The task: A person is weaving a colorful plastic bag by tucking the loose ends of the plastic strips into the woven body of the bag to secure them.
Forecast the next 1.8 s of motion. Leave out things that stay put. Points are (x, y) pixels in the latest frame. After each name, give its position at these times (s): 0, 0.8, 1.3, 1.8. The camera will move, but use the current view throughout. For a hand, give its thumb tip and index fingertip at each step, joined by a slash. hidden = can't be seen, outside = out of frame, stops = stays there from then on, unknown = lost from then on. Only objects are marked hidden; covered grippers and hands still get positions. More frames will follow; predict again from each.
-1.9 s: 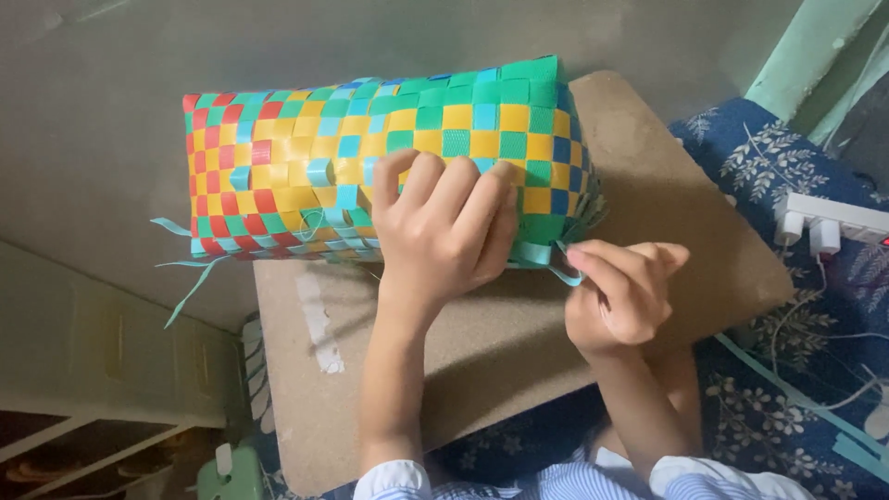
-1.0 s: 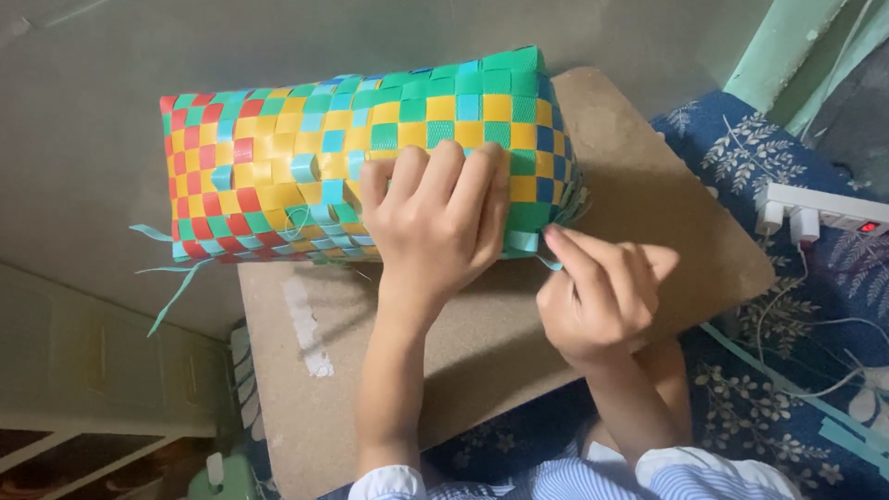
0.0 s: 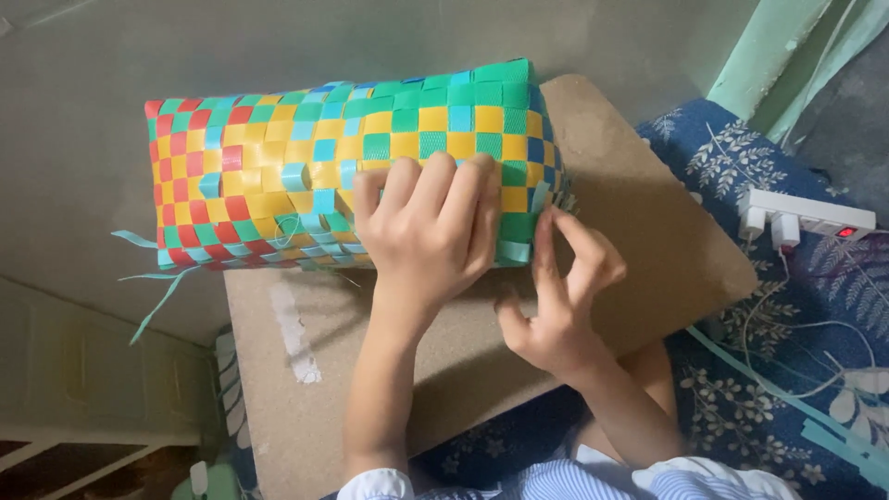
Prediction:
right hand: (509, 290)/(538, 217) (546, 207)/(557, 194) (540, 197)/(555, 181) (537, 226)/(538, 176)

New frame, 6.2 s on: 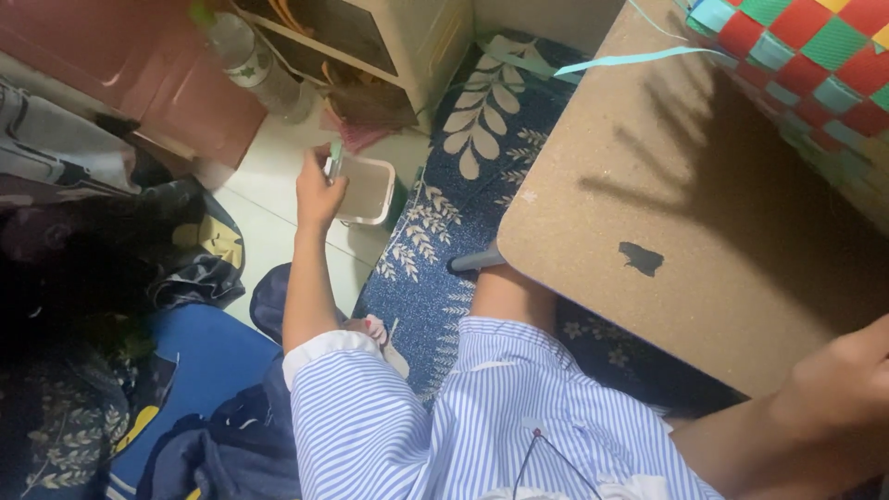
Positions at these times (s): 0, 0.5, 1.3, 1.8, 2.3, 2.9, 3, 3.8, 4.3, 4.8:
multicolored woven plastic bag: (820, 76) (820, 76) outside outside outside outside outside outside outside outside
mint green lidded box: (358, 187) (354, 221) stops
left hand: (340, 181)/(328, 152) (445, 249)/(436, 248) (820, 265)/outside outside outside outside outside outside (821, 176)/outside (843, 190)/outside

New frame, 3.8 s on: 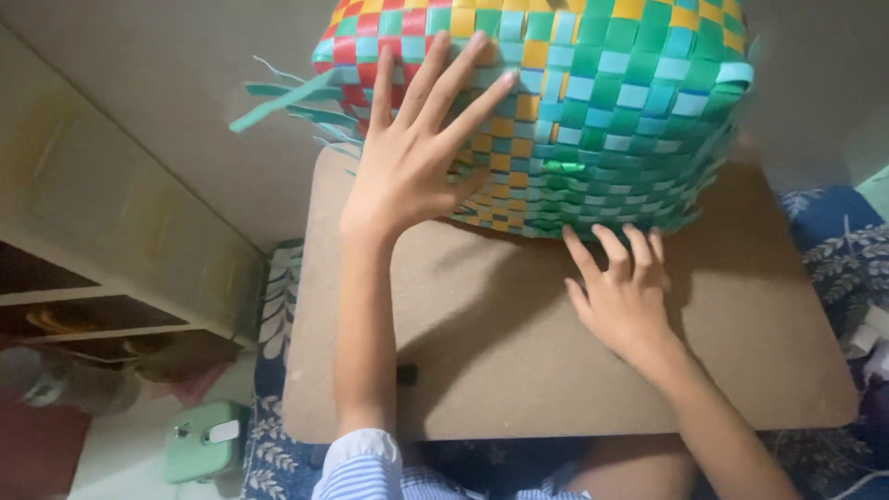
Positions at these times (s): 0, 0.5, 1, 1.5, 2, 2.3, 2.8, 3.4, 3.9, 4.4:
multicolored woven plastic bag: (535, 100) (518, 98) (514, 104) (503, 105) (503, 95) (500, 86) (510, 85) (506, 82) (507, 87) (480, 89)
left hand: (479, 170)/(511, 78) (458, 205)/(535, 117) (479, 204)/(531, 128) (463, 184)/(537, 124) (481, 182)/(533, 122) (471, 185)/(529, 125) (468, 192)/(520, 128) (624, 182)/(695, 151) (606, 120)/(626, 90) (615, 157)/(611, 93)
right hand: (569, 272)/(570, 228) (606, 181)/(588, 177) (593, 190)/(664, 166) (695, 206)/(706, 156) (694, 197)/(705, 154) (715, 179)/(713, 161) (721, 183)/(716, 176) (718, 202)/(706, 204) (739, 212)/(725, 212) (667, 241)/(727, 233)

